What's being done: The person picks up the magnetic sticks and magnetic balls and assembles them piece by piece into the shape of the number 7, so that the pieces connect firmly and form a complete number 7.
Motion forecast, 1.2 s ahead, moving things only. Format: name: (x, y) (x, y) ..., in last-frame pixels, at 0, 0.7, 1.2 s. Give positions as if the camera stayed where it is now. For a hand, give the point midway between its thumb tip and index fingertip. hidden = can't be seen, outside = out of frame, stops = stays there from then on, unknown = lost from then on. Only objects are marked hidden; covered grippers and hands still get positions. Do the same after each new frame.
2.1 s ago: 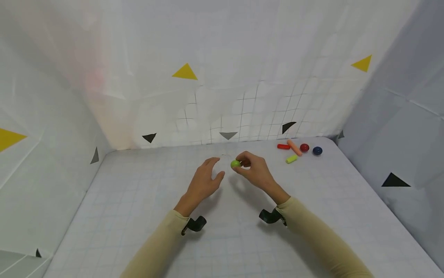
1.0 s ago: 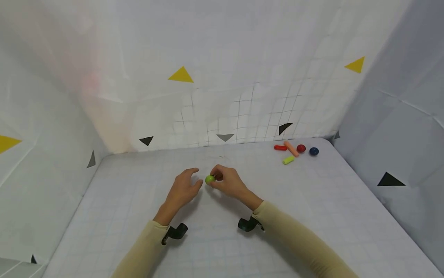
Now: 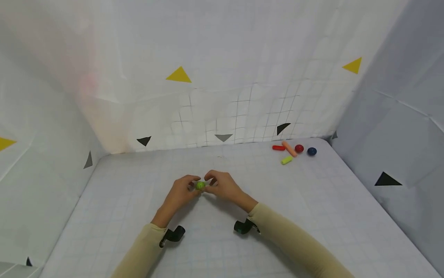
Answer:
right hand: (209, 184) (230, 178) (240, 172)

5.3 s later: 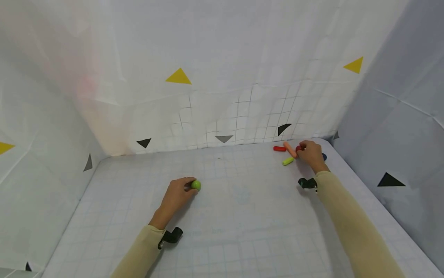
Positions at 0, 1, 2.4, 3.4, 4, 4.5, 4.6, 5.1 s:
yellow-green magnetic stick: (288, 161) (288, 161) (286, 158) (275, 155) (269, 158) (260, 159) (258, 159) (246, 164)
right hand: (305, 149) (293, 153) (289, 159) (279, 156) (271, 157) (263, 159) (261, 160) (248, 164)

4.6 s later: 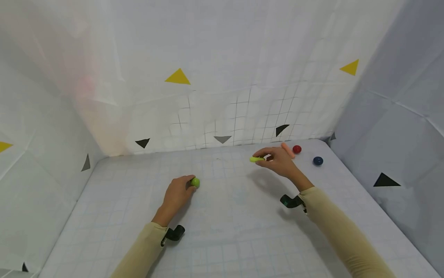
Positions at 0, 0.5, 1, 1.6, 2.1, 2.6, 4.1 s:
yellow-green magnetic stick: (256, 159) (244, 164) (233, 171) (224, 175) (217, 179) (212, 179) (210, 178)
right hand: (259, 160) (247, 164) (237, 171) (227, 176) (220, 180) (214, 181) (216, 178)

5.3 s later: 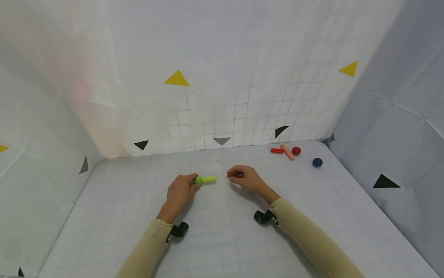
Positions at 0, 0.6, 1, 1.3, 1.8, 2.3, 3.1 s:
right hand: (232, 177) (241, 173) (248, 170) (255, 168) (272, 158) (288, 147) (302, 145)

